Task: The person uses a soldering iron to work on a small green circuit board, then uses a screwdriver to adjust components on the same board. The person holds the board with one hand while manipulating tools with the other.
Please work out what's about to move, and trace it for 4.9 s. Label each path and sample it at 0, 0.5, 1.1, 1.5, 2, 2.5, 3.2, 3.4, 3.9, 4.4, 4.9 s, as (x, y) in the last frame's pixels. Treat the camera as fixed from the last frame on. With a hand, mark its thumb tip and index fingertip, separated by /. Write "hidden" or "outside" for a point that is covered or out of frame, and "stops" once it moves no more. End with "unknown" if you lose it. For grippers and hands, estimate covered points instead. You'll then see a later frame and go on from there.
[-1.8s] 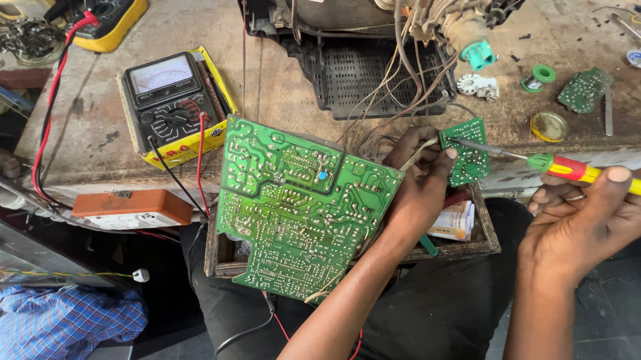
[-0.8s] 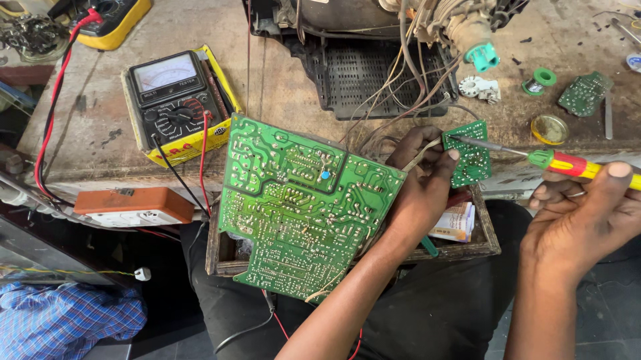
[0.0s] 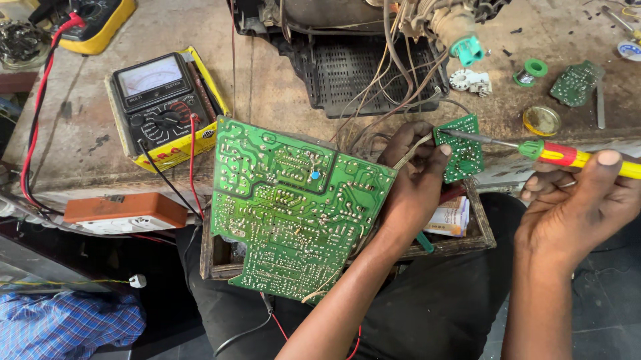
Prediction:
soldering iron with yellow and red handle: (558, 155) (619, 153) (636, 146) (624, 142) (619, 142) (614, 136) (610, 128) (632, 152) (575, 145) (569, 143) (566, 143)
small green circuit board with wires: (461, 148) (459, 147) (489, 172) (484, 151) (471, 145) (465, 145) stops
left hand: (447, 149)/(434, 129) (446, 151)/(431, 131) (469, 177)/(466, 158) (469, 161)/(453, 146) (458, 152)/(439, 136) (452, 150)/(432, 134) stops
right hand: (605, 169)/(563, 181) outside/(608, 181) outside/(634, 172) outside/(621, 171) outside/(615, 167) outside/(608, 160) (639, 163)/(605, 159) outside/(617, 177) (626, 149)/(596, 170) (621, 145)/(593, 162) (615, 146)/(588, 168)

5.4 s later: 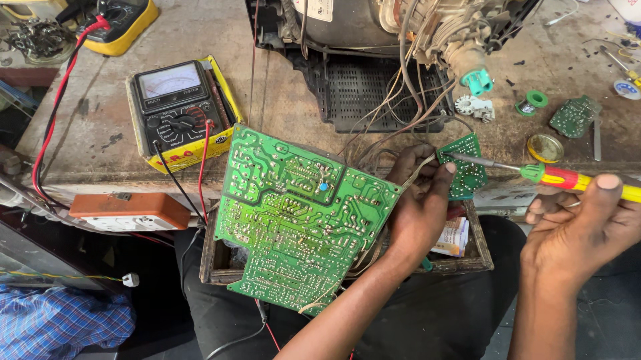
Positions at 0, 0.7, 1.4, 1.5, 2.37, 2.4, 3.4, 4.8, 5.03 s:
soldering iron with yellow and red handle: (561, 178) (560, 180) (560, 182) (559, 184) (559, 182) (560, 183) (559, 180) (564, 193) (561, 187)
right hand: (605, 185)/(579, 206) (606, 187)/(573, 209) (603, 191)/(571, 208) (604, 191)/(569, 206) (604, 192)/(570, 206) (604, 192)/(569, 205) (606, 189)/(571, 208) (606, 214)/(569, 217) (607, 205)/(564, 212)

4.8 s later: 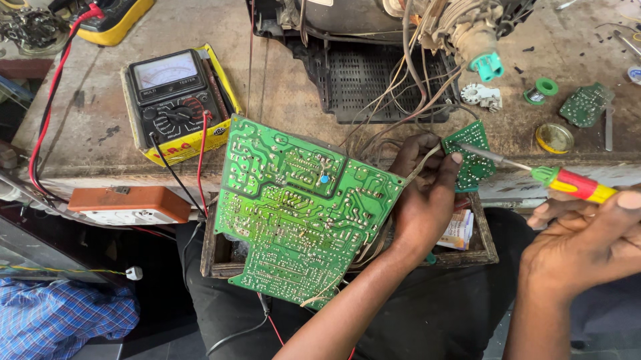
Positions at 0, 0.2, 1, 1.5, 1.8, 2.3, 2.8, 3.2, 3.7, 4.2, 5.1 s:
soldering iron with yellow and red handle: (574, 185) (571, 179) (572, 176) (570, 176) (571, 176) (571, 176) (571, 178) (574, 178) (570, 178) (597, 187) (577, 166)
right hand: (618, 207)/(579, 211) (620, 198)/(573, 205) (619, 191)/(575, 204) (618, 190)/(574, 202) (618, 193)/(573, 201) (618, 194)/(576, 205) (616, 193)/(572, 205) (618, 195)/(577, 205) (615, 193)/(577, 206) (631, 214)/(595, 210) (623, 177)/(590, 192)

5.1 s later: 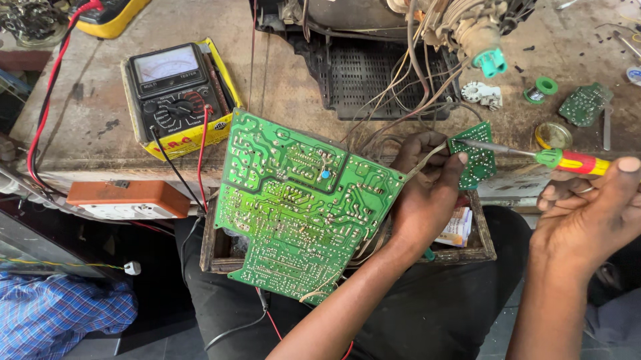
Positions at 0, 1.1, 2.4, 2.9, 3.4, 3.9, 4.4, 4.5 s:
soldering iron with yellow and red handle: (578, 163) (624, 80) (580, 235) (515, 232) (511, 233) (515, 234) stops
small green circuit board with wires: (474, 154) (481, 169) (478, 157) stops
left hand: (462, 157)/(442, 138) (467, 165)/(459, 150) (466, 158)/(450, 142) (458, 168)/(446, 146) (455, 171)/(444, 150) stops
right hand: (624, 174)/(590, 189) (617, 130)/(622, 119) (635, 265)/(628, 262) (533, 268)/(561, 264) (530, 265)/(553, 258) (536, 268)/(560, 259) stops

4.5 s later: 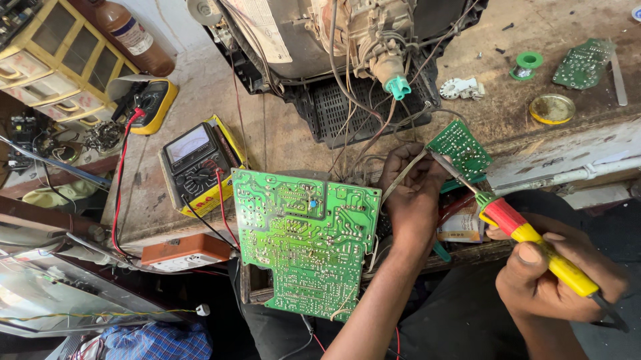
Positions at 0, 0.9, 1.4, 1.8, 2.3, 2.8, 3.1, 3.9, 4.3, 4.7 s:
soldering iron with yellow and red handle: (505, 216) (537, 209) (523, 212) (524, 213) (560, 191) (559, 176) (566, 173) (554, 185) (557, 183) (569, 178)
right hand: (526, 247)/(564, 236) (583, 230)/(559, 230) (558, 233)/(559, 229) (563, 237)/(560, 231) (610, 214)/(566, 215) (609, 191)/(568, 203) (613, 188)/(575, 195) (602, 208)/(564, 208) (605, 205)/(558, 202) (612, 198)/(572, 197)

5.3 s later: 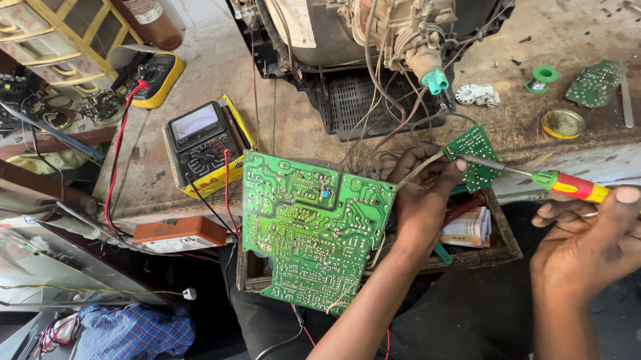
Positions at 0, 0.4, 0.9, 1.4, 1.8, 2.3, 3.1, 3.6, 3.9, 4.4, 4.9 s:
soldering iron with yellow and red handle: (573, 187) (578, 187) (574, 186) (574, 185) (577, 184) (575, 184) (575, 188) (571, 194) (572, 194) outside outside
left hand: (461, 166)/(445, 152) (461, 166)/(443, 152) (463, 166)/(443, 150) (462, 164)/(442, 150) (461, 164)/(441, 150) (462, 164)/(444, 151) (462, 165)/(444, 151) (460, 165)/(442, 149) (461, 166)/(444, 151) (464, 169)/(443, 151) (440, 160)/(444, 156)
right hand: (617, 204)/(577, 207) (620, 206)/(589, 203) (616, 205)/(583, 203) (613, 204)/(584, 199) (616, 206)/(585, 201) (615, 204)/(580, 199) (614, 210)/(581, 208) (613, 219)/(573, 214) (615, 218)/(576, 214) outside outside

